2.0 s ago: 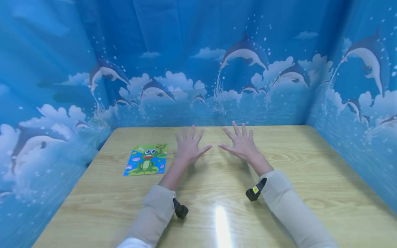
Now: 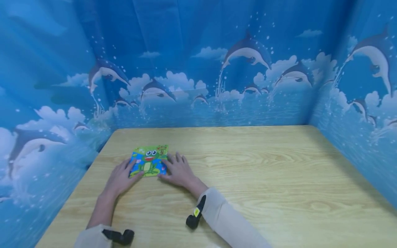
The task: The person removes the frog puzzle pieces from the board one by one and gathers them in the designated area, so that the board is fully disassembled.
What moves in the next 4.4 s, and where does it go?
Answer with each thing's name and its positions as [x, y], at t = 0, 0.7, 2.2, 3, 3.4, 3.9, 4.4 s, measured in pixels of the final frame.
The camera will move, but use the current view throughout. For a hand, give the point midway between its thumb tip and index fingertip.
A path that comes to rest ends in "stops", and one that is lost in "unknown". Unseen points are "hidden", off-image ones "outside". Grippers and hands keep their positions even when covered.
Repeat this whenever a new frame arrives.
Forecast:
frog puzzle board: [149, 161] [153, 162] [172, 165] [186, 165] [190, 165] [197, 165] [206, 166]
green and blue puzzle piece: [140, 151] [143, 152] [162, 154] [174, 154] [179, 154] [186, 154] [194, 155]
puzzle piece with frog eyes: [151, 152] [155, 153] [174, 155] [186, 155] [191, 155] [198, 155] [206, 156]
green puzzle piece with plants: [162, 149] [166, 151] [185, 153] [198, 153] [203, 153] [210, 154] [217, 155]
left hand: [137, 165] [142, 167] [160, 171] [173, 171] [178, 171] [186, 172] unknown
right hand: [159, 167] [164, 169] [186, 172] [199, 172] unknown

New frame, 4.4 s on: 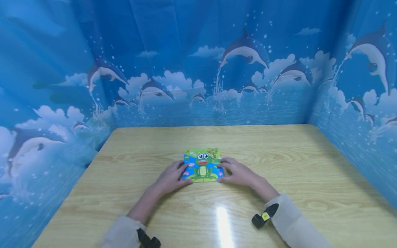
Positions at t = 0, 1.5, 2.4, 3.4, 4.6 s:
frog puzzle board: [203, 165] [224, 170] [229, 172] stops
green and blue puzzle piece: [191, 154] [211, 159] stops
puzzle piece with frog eyes: [203, 155] [223, 159] [227, 161] hidden hidden
green puzzle piece with plants: [215, 154] [236, 158] [239, 159] hidden hidden
right hand: [217, 173] [240, 178] [241, 174] [214, 161] [215, 160]

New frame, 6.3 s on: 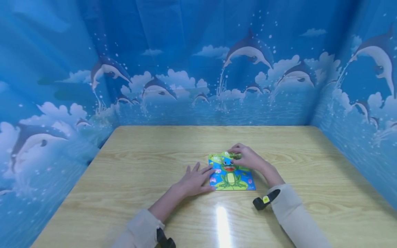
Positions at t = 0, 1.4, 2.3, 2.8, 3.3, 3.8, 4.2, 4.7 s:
green and blue puzzle piece: [227, 158] [256, 158] stops
right hand: [229, 158] [259, 157] [261, 159] [261, 159] [254, 154] [232, 156] [227, 160] [227, 159]

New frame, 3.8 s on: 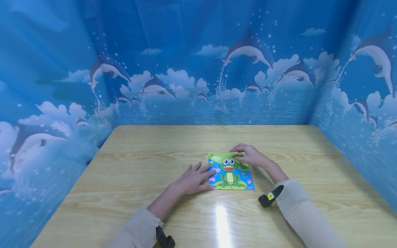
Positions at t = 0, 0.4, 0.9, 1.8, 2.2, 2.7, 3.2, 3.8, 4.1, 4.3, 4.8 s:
puzzle piece with frog eyes: [228, 161] [227, 160] [227, 160] [227, 160] [228, 160] [229, 161] [229, 160] [228, 161] [228, 160] [228, 160] [238, 157]
right hand: [232, 155] [227, 159] [227, 159] [227, 159] [228, 160] [229, 160] [229, 159] [229, 159] [229, 158] [230, 158] [240, 155]

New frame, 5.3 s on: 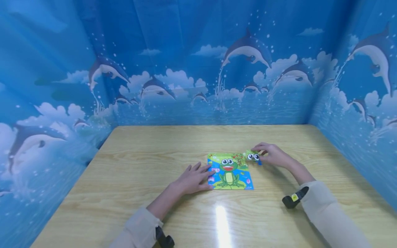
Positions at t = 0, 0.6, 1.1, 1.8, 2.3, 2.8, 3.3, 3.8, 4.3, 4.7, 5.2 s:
puzzle piece with frog eyes: [253, 156] [271, 157] [276, 158] stops
right hand: [255, 154] [273, 155] [278, 156] [276, 157] [276, 157] [275, 157] [275, 155] [259, 153] [242, 156] [236, 159] [236, 158]

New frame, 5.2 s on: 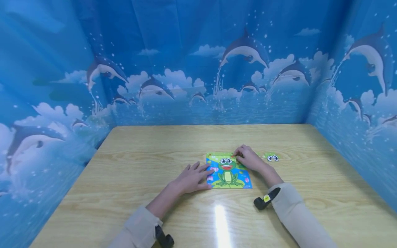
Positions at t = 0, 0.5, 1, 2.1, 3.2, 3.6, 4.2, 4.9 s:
green puzzle piece with plants: [236, 158] [237, 158] [240, 159] [239, 159] [268, 155] [281, 155] [286, 157] [288, 157]
right hand: [235, 157] [235, 156] [235, 160] [239, 158] [269, 153] [281, 153] [288, 154] [289, 156]

